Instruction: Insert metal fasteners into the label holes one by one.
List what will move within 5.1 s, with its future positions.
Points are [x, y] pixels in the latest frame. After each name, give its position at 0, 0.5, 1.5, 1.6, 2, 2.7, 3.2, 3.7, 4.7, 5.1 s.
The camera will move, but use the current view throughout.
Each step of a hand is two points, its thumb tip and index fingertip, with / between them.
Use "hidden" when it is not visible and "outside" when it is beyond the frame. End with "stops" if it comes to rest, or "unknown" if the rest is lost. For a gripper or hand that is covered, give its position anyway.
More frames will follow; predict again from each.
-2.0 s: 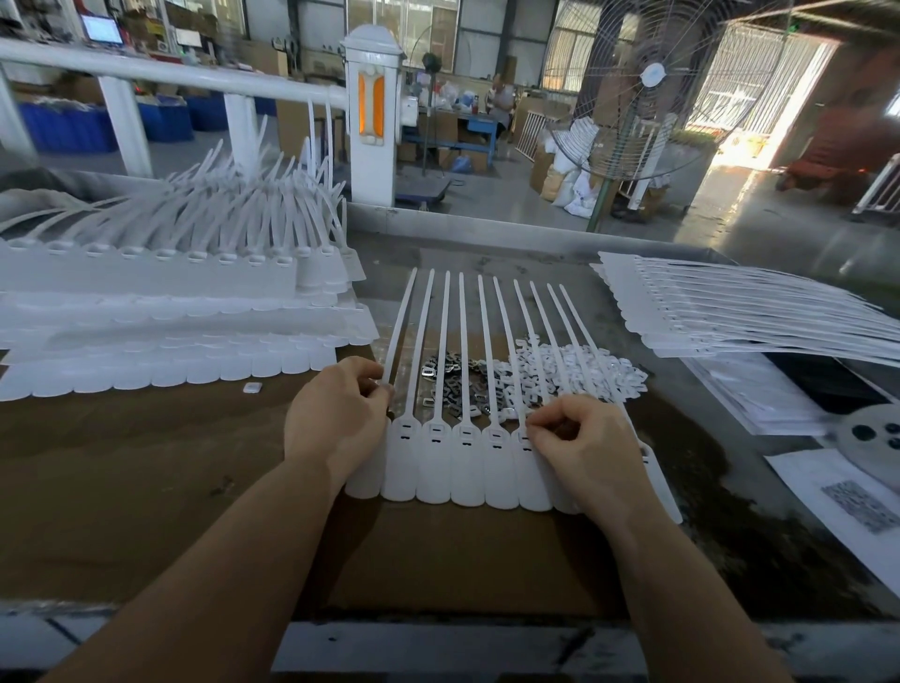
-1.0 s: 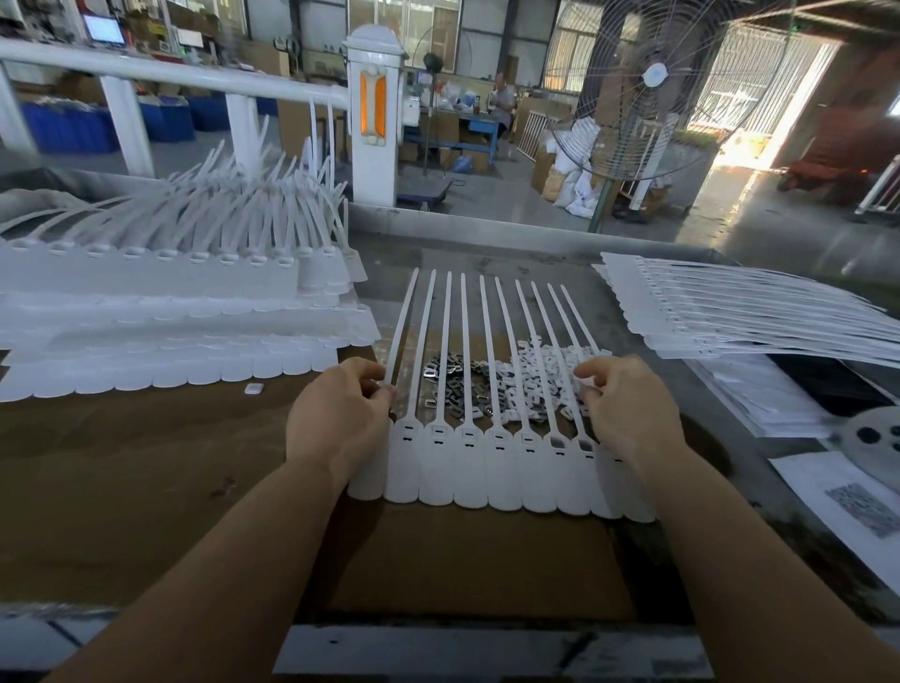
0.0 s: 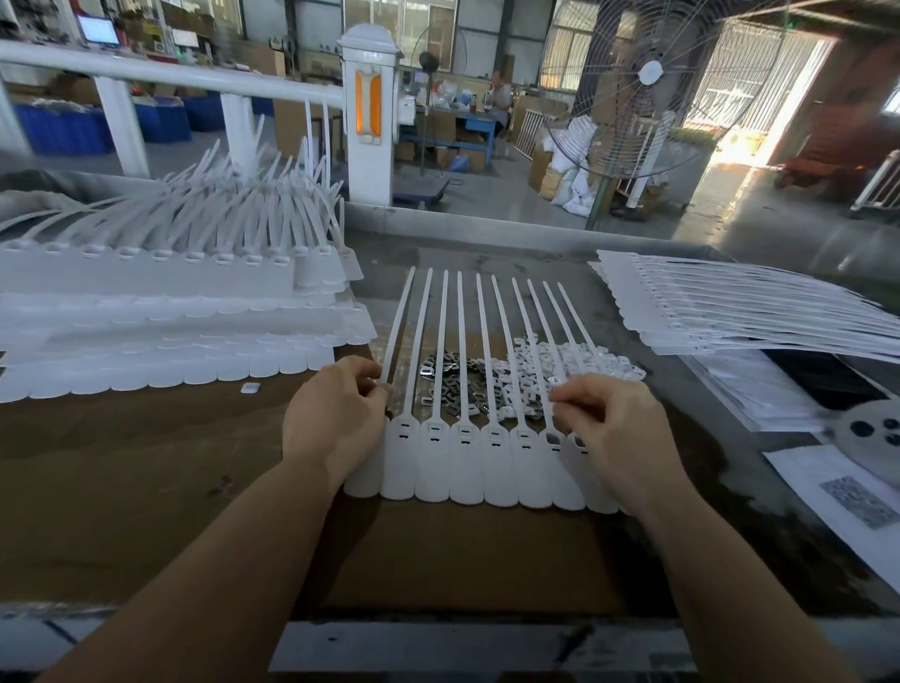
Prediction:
small white plastic fastener: hidden hidden [552, 418] [553, 418] [550, 430] [551, 433] [556, 430] [555, 434] stops
right hand: [557, 400]/[545, 392] [553, 420]/[543, 418] [568, 412]/[546, 408] [566, 412]/[549, 411] [556, 419]/[542, 413] [557, 423]/[550, 421] [562, 419]/[555, 420] [558, 423]/[551, 425] [560, 419]/[554, 421] [574, 379]/[562, 368]

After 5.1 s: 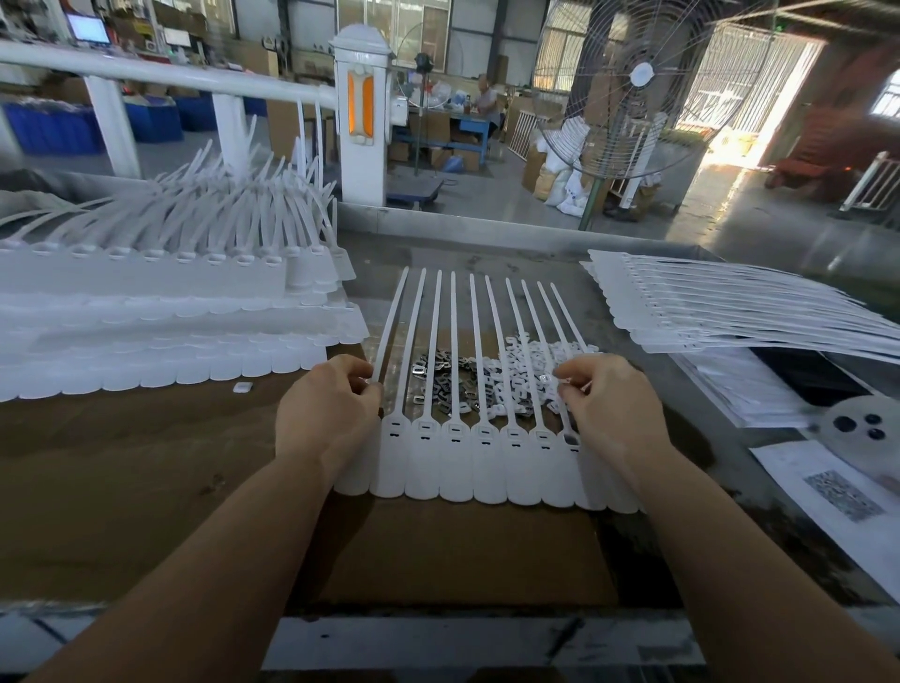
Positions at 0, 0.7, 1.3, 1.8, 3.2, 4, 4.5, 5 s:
right hand: [563, 376]/[551, 366] [552, 375]/[535, 370] [552, 365]/[533, 361] [548, 371]/[541, 360] [567, 417]/[560, 413] [561, 434]/[564, 428] [578, 375]/[562, 365] [566, 376]/[557, 370]

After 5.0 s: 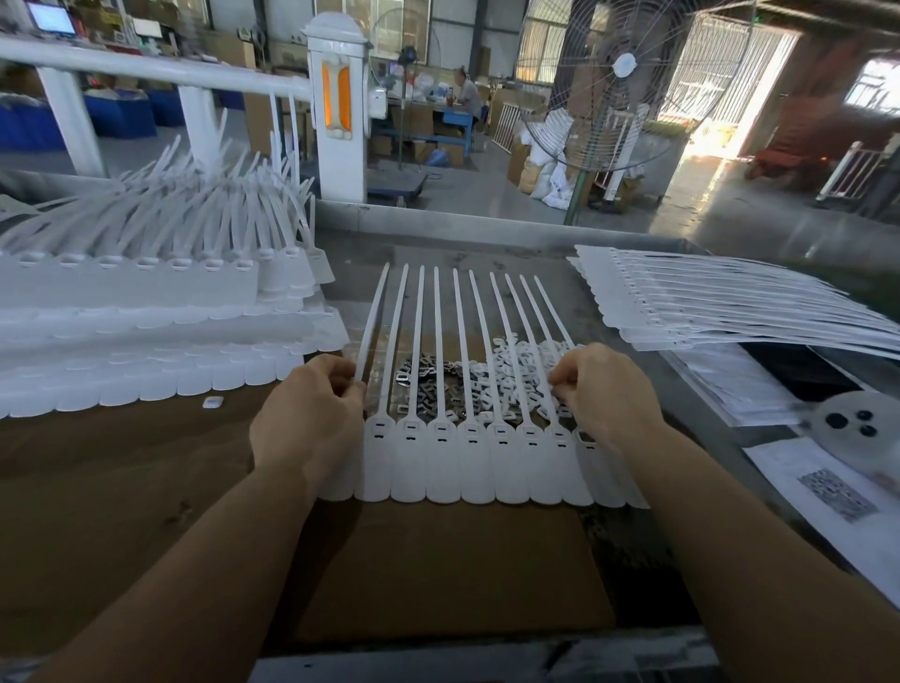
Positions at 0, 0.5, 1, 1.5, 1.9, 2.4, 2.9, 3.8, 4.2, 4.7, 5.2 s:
small white plastic fastener: hidden hidden [588, 392] [589, 415] [588, 423] [587, 424] [586, 433] hidden hidden [586, 432] [590, 424]
right hand: [556, 380]/[546, 374] [569, 370]/[561, 378] [599, 391]/[583, 382] [596, 408]/[582, 400] [597, 414]/[581, 409] [591, 417]/[586, 414] [588, 427]/[583, 425] [580, 428]/[577, 425] [590, 425]/[582, 417] [590, 427]/[588, 426] [596, 423]/[589, 420]

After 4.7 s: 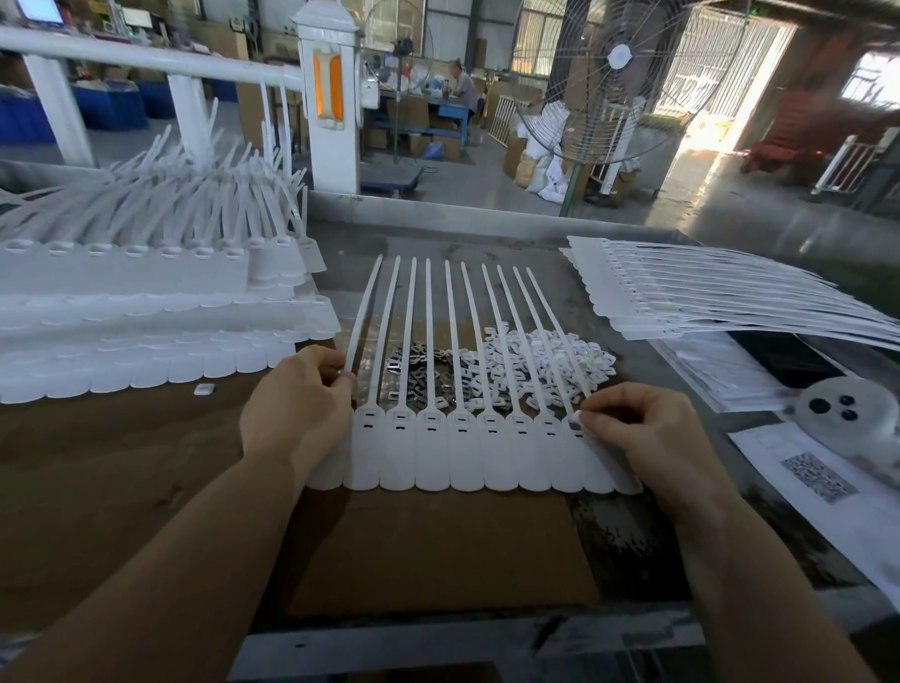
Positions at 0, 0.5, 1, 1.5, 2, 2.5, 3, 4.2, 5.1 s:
right hand: [579, 411]/[577, 410] [585, 407]/[578, 404] [581, 414]/[574, 414] [570, 417]/[567, 417] [569, 427]/[570, 415] [597, 384]/[589, 383] [595, 371]/[587, 367] [615, 434]/[613, 436] [617, 432]/[612, 436]

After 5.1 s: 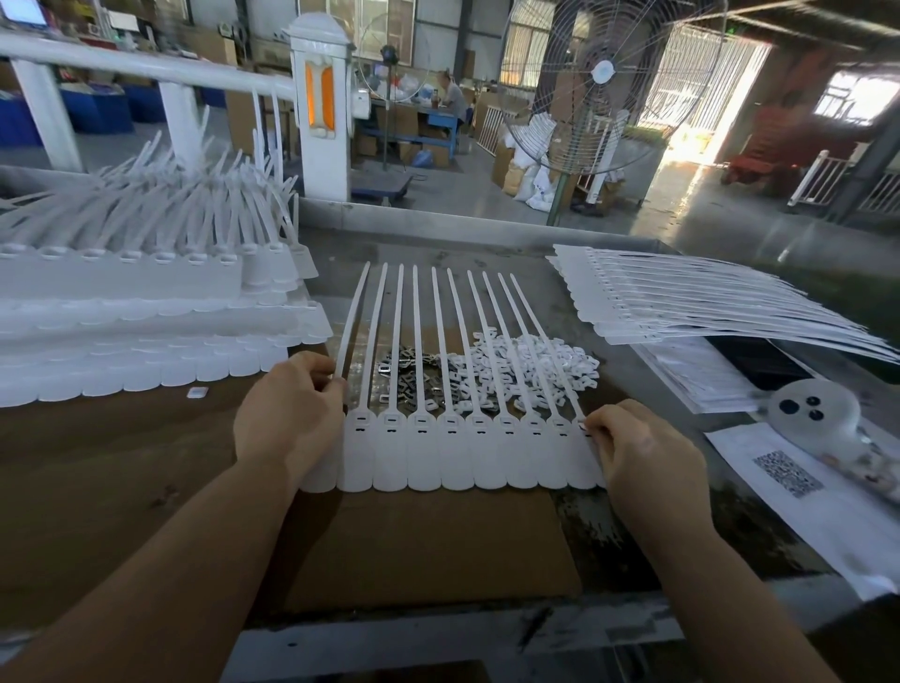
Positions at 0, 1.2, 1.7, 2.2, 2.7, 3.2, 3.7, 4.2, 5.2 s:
white plastic label tie strip: [100, 272] [100, 272] [100, 272] [100, 272] [100, 272] [100, 272] [100, 272] [100, 272] [69, 270]
left hand: [336, 371]/[332, 356] [337, 371]/[333, 357] [336, 371]/[332, 357] [336, 373]/[332, 357] [336, 371]/[332, 357] [336, 371]/[330, 354] [336, 371]/[332, 356] [323, 359]/[320, 346] [217, 279]/[239, 287]
right hand: [601, 433]/[595, 436] [604, 435]/[598, 433] [594, 426]/[590, 424] [590, 422]/[584, 419] [595, 433]/[584, 435] [619, 425]/[590, 426] [611, 434]/[587, 430] [611, 428]/[591, 431] [522, 401]/[504, 405]

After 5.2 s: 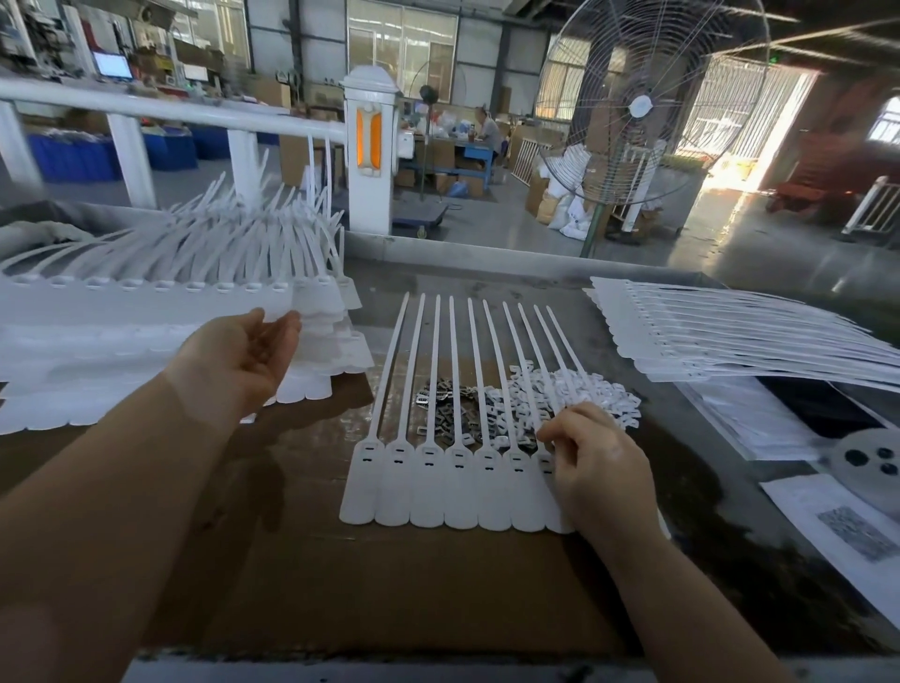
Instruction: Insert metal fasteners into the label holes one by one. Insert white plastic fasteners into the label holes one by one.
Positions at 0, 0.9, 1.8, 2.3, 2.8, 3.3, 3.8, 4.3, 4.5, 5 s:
white plastic label tie strip: [489, 476] [490, 477] [484, 523] stops
white plastic label tie strip: [148, 301] [297, 393] [395, 458] [419, 472] [501, 431] [506, 411] [486, 455] [483, 466] stops
left hand: [273, 310]/[292, 318] [460, 376]/[468, 387] [578, 462]/[607, 524] [590, 464]/[609, 515] [522, 463]/[490, 434] [380, 359]/[390, 364] [369, 387]/[367, 412] [369, 397]/[365, 404] [374, 396]/[367, 401] [371, 365]/[371, 386]
right hand: [561, 438]/[543, 441] [563, 421]/[548, 406] [580, 396]/[548, 391] [569, 412]/[554, 390] [640, 400]/[640, 376] [656, 404]/[650, 382] [633, 426]/[627, 409] [640, 448]/[627, 429] [624, 446]/[610, 425] [518, 385]/[507, 382]

